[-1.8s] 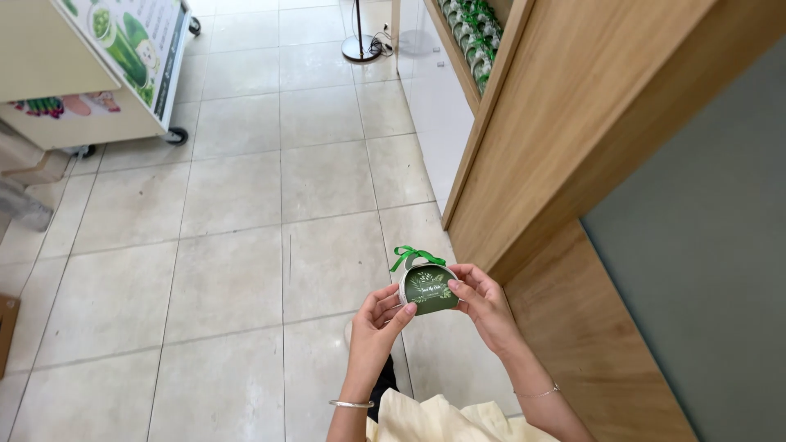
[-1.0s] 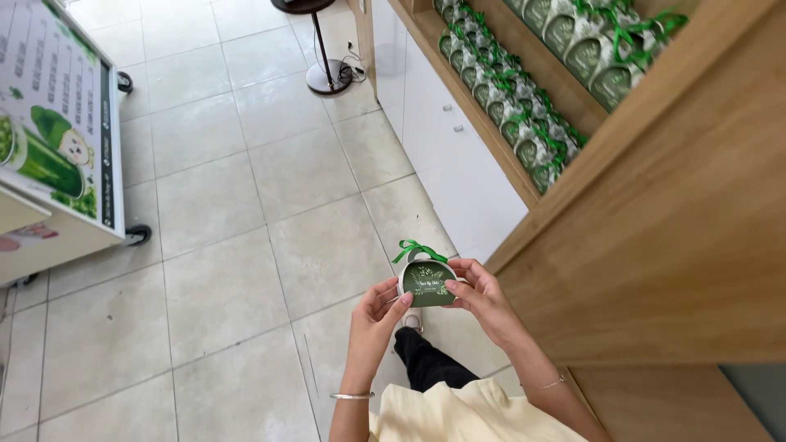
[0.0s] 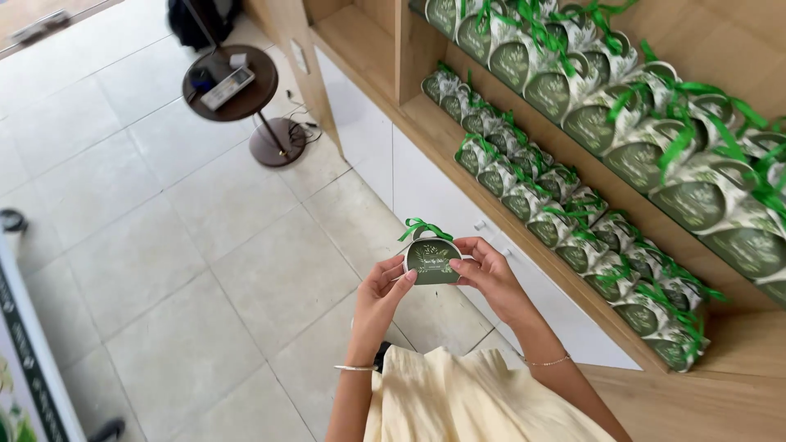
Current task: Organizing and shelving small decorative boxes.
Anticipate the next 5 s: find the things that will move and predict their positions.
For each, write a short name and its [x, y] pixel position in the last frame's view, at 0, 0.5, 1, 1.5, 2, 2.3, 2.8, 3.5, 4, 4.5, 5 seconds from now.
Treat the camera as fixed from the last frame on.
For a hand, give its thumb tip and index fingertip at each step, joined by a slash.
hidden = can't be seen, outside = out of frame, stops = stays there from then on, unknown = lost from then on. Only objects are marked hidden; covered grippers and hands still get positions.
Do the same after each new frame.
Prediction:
green and white gift box with ribbon: [431, 259] [388, 163] [427, 110] [442, 111] [451, 110] [455, 94] [468, 91] hidden hidden hidden hidden
left hand: [409, 275]/[404, 259] [369, 175]/[379, 155] [410, 136]/[413, 117] [427, 139]/[435, 125] [433, 138]/[444, 129] [431, 125]/[446, 115] [449, 157]/[475, 153] [507, 341]/[545, 351] outside outside outside
right hand: [455, 262]/[450, 245] [409, 180]/[420, 158] [425, 137]/[444, 119] [438, 137]/[457, 119] [449, 133]/[472, 113] [448, 129]/[470, 103] [441, 221]/[473, 227] [470, 406]/outside outside outside outside

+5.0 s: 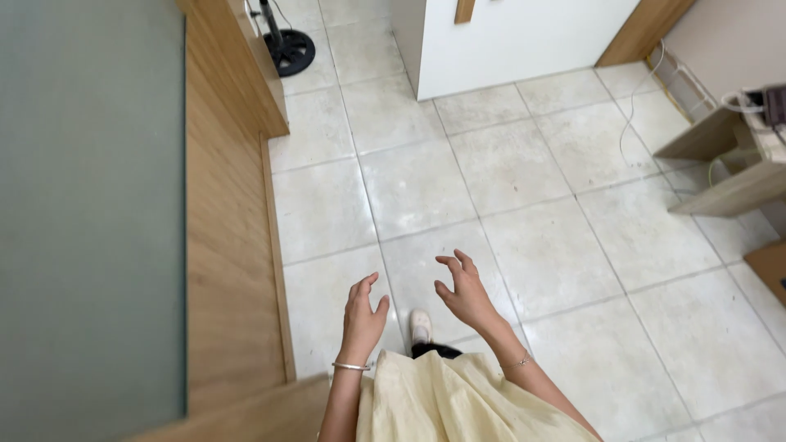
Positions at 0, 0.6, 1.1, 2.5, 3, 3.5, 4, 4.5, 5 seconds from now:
left hand: [386, 299]/[375, 275] [370, 135]/[361, 122] [322, 17]/[318, 7] outside outside outside outside outside outside
right hand: [436, 285]/[437, 260] [403, 114]/[404, 101] [361, 3]/outside outside outside outside outside outside outside

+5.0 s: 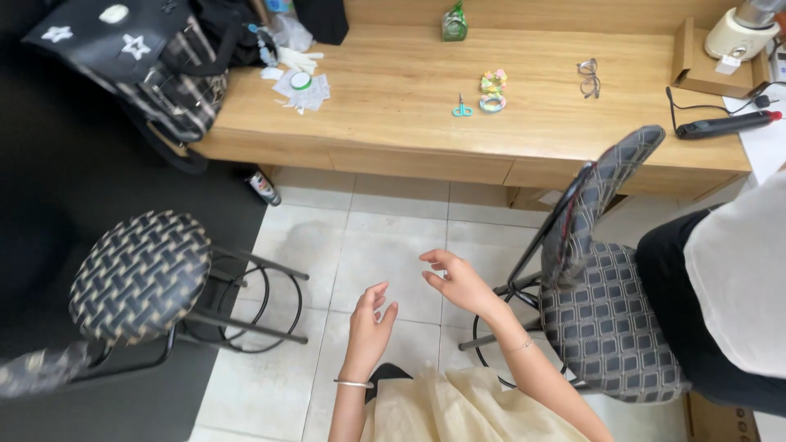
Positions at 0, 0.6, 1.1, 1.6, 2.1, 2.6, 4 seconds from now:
green and white gift box with ribbon: [454, 25] [454, 25] [454, 25] [454, 25] [450, 42] [433, 27] [230, 238]
left hand: [395, 304]/[385, 284] [377, 161]/[377, 148] [407, 99]/[406, 83] [442, 44]/[440, 35] [440, 47]/[436, 42] [432, 30]/[403, 21] [212, 247]/[227, 248]
right hand: [424, 275]/[422, 260] [421, 155]/[425, 149] [442, 96]/[446, 93] [467, 33]/[473, 19] [459, 28]/[458, 22] [442, 7]/[437, 13] [185, 216]/[176, 220]

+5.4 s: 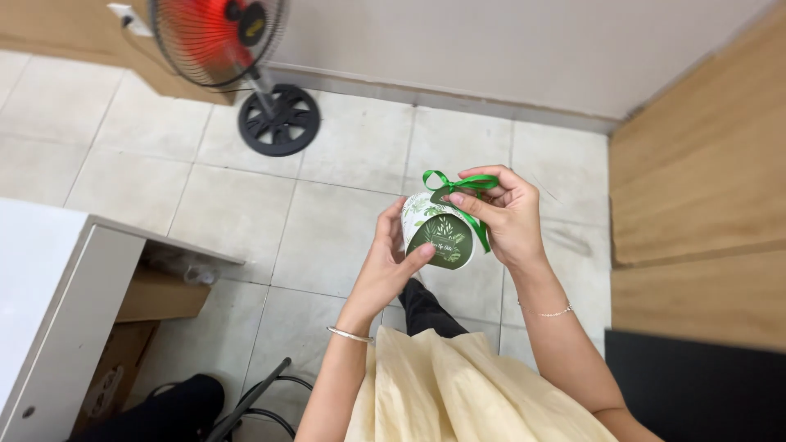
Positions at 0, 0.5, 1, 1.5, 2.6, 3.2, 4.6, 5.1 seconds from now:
green and white gift box with ribbon: [437, 231] [354, 90] [229, 61] [34, 40] outside outside outside outside
left hand: [428, 242]/[403, 199] [315, 58]/[319, 67] [197, 42]/[193, 49] [8, 27]/[17, 33] outside outside outside outside
right hand: [458, 195]/[461, 176] [353, 66]/[351, 46] [231, 46]/[224, 33] [25, 12]/[27, 10] outside outside outside outside

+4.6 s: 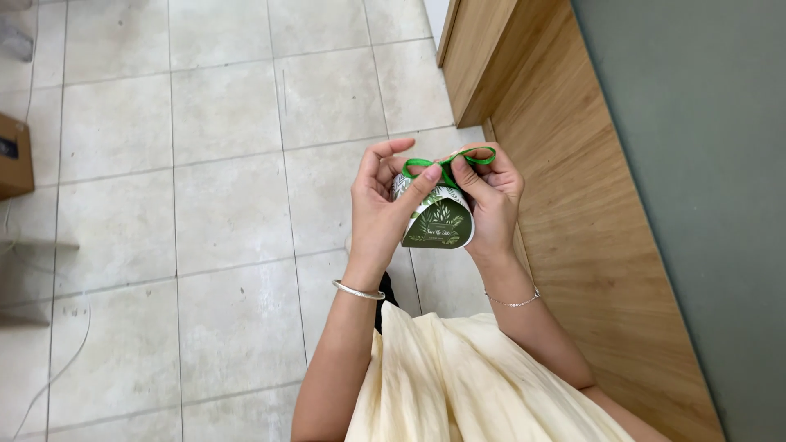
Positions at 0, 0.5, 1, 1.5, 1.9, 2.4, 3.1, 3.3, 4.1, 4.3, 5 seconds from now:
green and white gift box with ribbon: [436, 214] [352, 2] outside outside outside outside outside outside outside outside outside
left hand: [426, 166]/[412, 146] outside outside outside outside outside outside outside outside outside outside
right hand: [461, 156]/[461, 157] outside outside outside outside outside outside outside outside outside outside

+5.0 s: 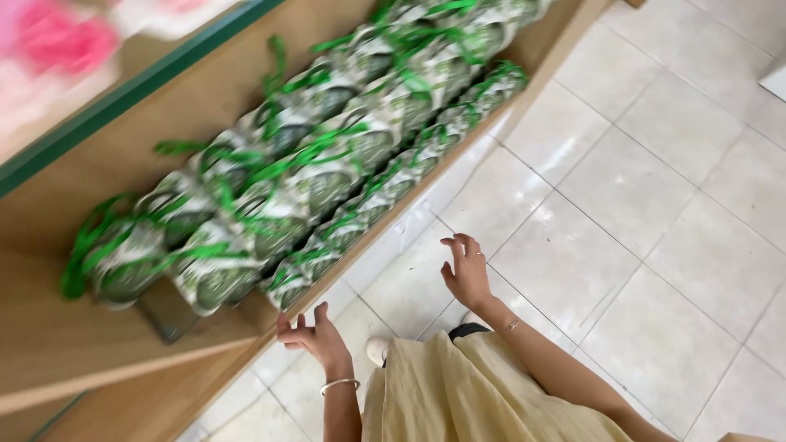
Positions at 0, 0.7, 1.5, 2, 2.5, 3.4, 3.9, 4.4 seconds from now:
left hand: [327, 303]/[289, 311] [583, 218]/[580, 209] [733, 71]/[732, 64] outside outside unknown
right hand: [448, 267]/[443, 241] [637, 225]/[639, 214] outside outside outside outside outside outside

